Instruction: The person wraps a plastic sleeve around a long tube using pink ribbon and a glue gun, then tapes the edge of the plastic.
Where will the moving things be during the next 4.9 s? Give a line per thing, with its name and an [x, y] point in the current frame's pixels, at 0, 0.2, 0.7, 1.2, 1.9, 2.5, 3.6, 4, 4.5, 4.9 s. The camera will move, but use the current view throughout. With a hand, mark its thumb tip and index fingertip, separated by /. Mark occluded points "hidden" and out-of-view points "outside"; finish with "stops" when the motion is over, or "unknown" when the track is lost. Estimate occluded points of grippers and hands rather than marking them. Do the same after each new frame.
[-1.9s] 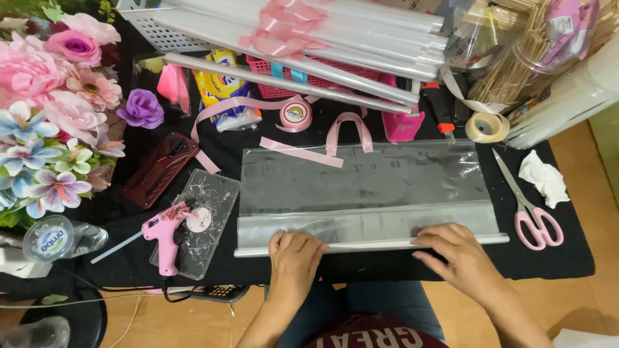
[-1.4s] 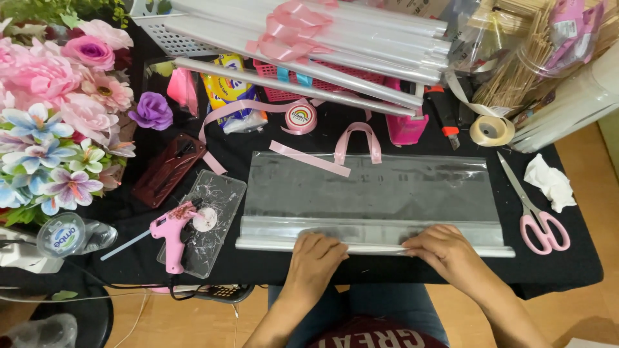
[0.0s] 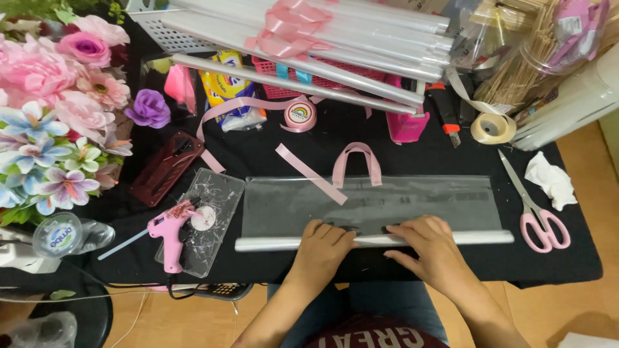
clear plastic sleeve with pink ribbon handles: [372, 220] [371, 224] [369, 231] [369, 229] [375, 228] [371, 223] [369, 220] [369, 219] [372, 223] [386, 226]
short pink ribbon strip: [311, 175] [311, 175] [311, 175] [304, 159] [293, 142] stops
left hand: [356, 240]/[353, 239] [358, 244]/[354, 240] [355, 246]/[350, 229] [336, 198]/[321, 165] [354, 237]/[357, 232] [363, 226]/[362, 224] [363, 220]/[364, 213] [362, 219]/[363, 212] [362, 225]/[364, 217] [367, 232]/[364, 218]
right hand: [389, 252]/[389, 230] [390, 249]/[394, 239] [393, 251]/[393, 240] [390, 250]/[391, 242] [392, 243]/[393, 225] [410, 232]/[409, 210] [434, 202]/[436, 187] [424, 215]/[421, 199] [416, 236]/[414, 219] [432, 229]/[425, 225]

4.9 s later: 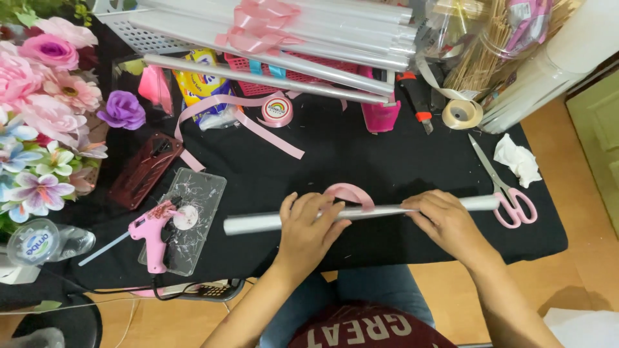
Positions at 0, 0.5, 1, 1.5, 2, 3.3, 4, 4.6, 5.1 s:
clear plastic sleeve with pink ribbon handles: [363, 213] [369, 225] [322, 190] [342, 172] [351, 167] [376, 167] [379, 164] [379, 164] [366, 187]
pink tape dispenser: [379, 109] [379, 109] [379, 109] [382, 112] [393, 112] [397, 117] [398, 117] [398, 116] [403, 118]
left hand: [344, 219]/[341, 205] [383, 217]/[392, 201] [331, 158]/[338, 152] [350, 125]/[361, 122] [355, 118]/[366, 113] [391, 119]/[397, 121] [393, 121]/[399, 121] [394, 121]/[400, 119] [397, 171]/[381, 147]
right hand: [407, 213]/[400, 209] [390, 211]/[379, 208] [408, 99]/[407, 99] [376, 119]/[399, 103] [397, 115]/[413, 101] [409, 96]/[410, 96] [408, 111]/[414, 116] [414, 114]/[415, 114] [437, 118]/[435, 120]

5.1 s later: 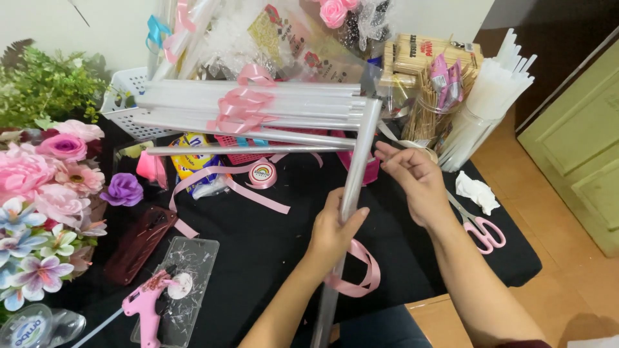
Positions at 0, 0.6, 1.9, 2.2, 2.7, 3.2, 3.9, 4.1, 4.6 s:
clear plastic sleeve with pink ribbon handles: [343, 227] [334, 245] [347, 253] [341, 251] [337, 253] [294, 229] [245, 208] [247, 209] [265, 185]
left hand: [366, 209]/[351, 192] [346, 231]/[337, 210] [360, 251]/[358, 237] [354, 247]/[352, 237] [353, 243]/[350, 228] [297, 211]/[292, 202] [205, 184]/[202, 184] [196, 186]/[201, 193] [333, 216]/[317, 196]
right hand: [387, 162]/[386, 164] [382, 180]/[378, 181] [371, 182]/[367, 177] [368, 189]/[362, 175] [359, 187]/[360, 191] [378, 203]/[380, 195] [379, 267]/[371, 224] [362, 254]/[360, 229] [373, 233]/[370, 224]

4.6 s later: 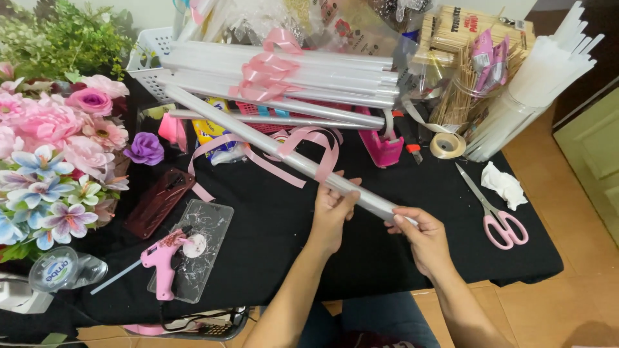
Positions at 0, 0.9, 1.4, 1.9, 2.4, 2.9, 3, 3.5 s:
clear plastic sleeve with pink ribbon handles: [291, 157] [287, 160] [318, 145] [325, 137] [329, 137] stops
left hand: [358, 194]/[342, 173] [357, 197]/[346, 186] [378, 171]/[371, 168] [387, 162]/[379, 161] [391, 162]/[382, 160] [396, 159]/[387, 153] stops
right hand: [396, 216]/[394, 207] [391, 218]/[394, 210] [399, 134]/[402, 138] [392, 134]/[394, 139] [393, 128]/[397, 131] [401, 140]/[400, 138] [401, 142]/[402, 141] [398, 146]/[401, 151]

